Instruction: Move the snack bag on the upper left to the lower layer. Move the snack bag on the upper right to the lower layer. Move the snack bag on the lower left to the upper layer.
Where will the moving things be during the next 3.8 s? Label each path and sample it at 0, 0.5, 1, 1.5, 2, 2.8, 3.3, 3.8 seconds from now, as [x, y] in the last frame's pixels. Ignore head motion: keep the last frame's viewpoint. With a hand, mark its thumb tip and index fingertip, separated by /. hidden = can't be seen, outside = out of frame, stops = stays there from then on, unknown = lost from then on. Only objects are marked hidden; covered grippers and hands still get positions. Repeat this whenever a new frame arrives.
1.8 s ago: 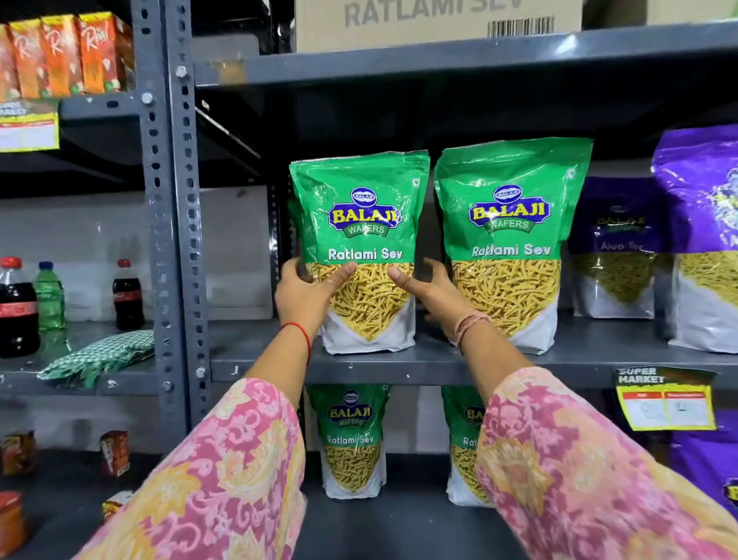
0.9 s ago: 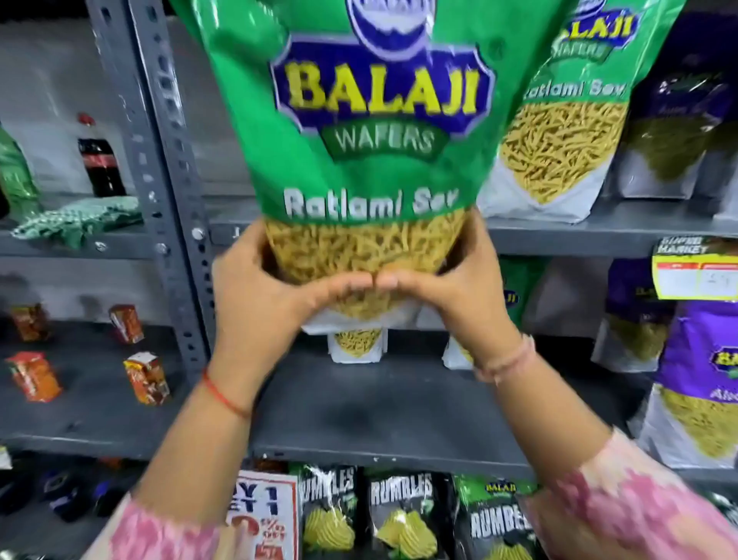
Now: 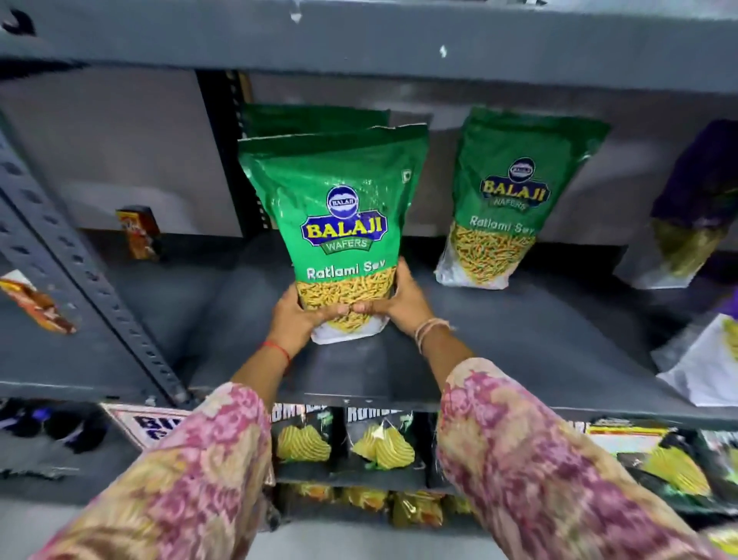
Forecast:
green Balaji Ratlami Sev bag: [343, 237] [355, 252] stops
green Balaji Ratlami Sev bag: outside outside outside hidden [558, 296] [492, 254] [491, 269] [491, 269]
left hand: [343, 314]/[325, 286] [502, 83]/outside outside outside [509, 390]/[483, 310] [461, 331]/[425, 290] outside outside
right hand: [354, 311]/[379, 258] [622, 138]/outside outside unknown

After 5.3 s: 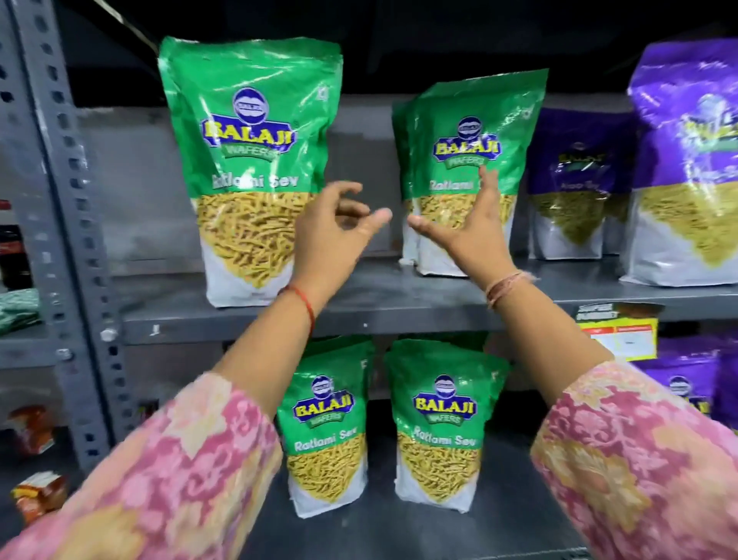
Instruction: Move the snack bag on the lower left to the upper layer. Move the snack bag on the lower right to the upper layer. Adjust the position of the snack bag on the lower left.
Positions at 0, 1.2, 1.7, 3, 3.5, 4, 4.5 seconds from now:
green Balaji Ratlami Sev bag: [325, 425] [325, 425] [325, 425] [323, 413] [290, 430] [278, 446] [276, 447]
green Balaji Ratlami Sev bag: [469, 176] [485, 167] [480, 169] [428, 262] hidden hidden hidden
left hand: [385, 210]/[361, 188] [475, 260]/[449, 222] [473, 262]/[443, 225] [312, 494]/[291, 454] [265, 518]/[264, 474] [262, 535]/[261, 491] [267, 558]/[263, 559]
right hand: [407, 219]/[478, 173] [514, 239]/[507, 234] [513, 242]/[507, 234] [337, 489]/[352, 444] [298, 527]/[312, 485] [291, 537]/[312, 494] [351, 559]/[397, 515]

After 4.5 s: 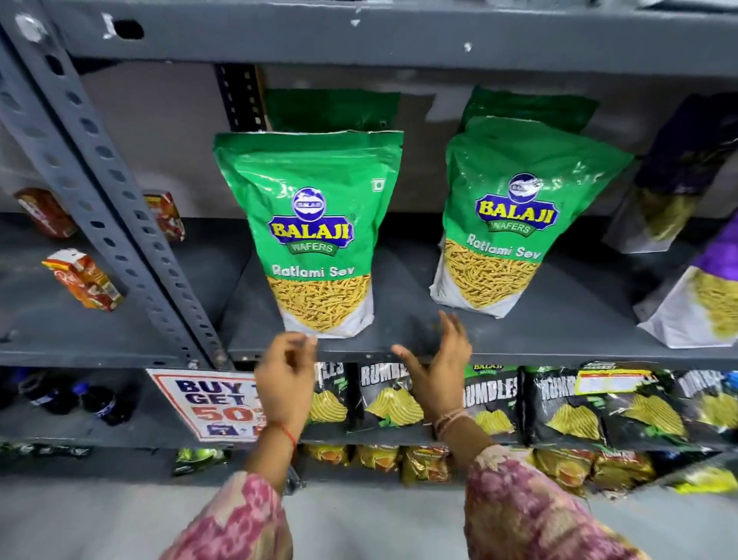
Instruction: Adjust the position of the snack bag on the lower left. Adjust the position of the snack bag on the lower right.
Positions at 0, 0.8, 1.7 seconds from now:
green Balaji Ratlami Sev bag: [510, 222] [554, 219] [541, 246]
left hand: [311, 337]/[306, 338] [506, 313]/[497, 273] [497, 335]/[483, 296]
right hand: [391, 344]/[436, 314] [527, 308]/[542, 272] [523, 329]/[540, 297]

